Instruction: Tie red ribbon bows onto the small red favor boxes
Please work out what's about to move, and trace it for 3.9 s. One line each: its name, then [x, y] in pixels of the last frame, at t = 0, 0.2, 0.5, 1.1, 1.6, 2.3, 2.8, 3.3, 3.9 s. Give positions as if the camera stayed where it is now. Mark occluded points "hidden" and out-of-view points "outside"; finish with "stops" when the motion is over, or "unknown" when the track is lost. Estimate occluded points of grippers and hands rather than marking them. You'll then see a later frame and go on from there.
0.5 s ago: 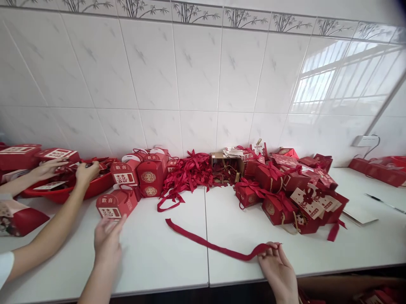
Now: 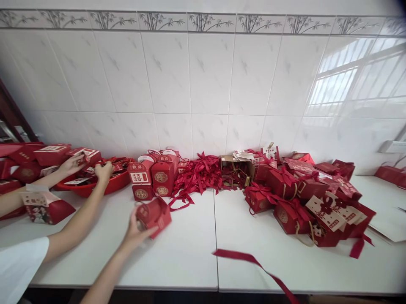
red satin ribbon: [265, 271] [260, 271] [251, 272] [229, 273] [228, 279] [238, 303] outside [240, 293] [245, 295]
small red favor box with cord handle: [154, 217] [171, 228] [203, 248] [208, 229] [209, 228] [210, 260] [212, 260] [209, 268] [210, 260]

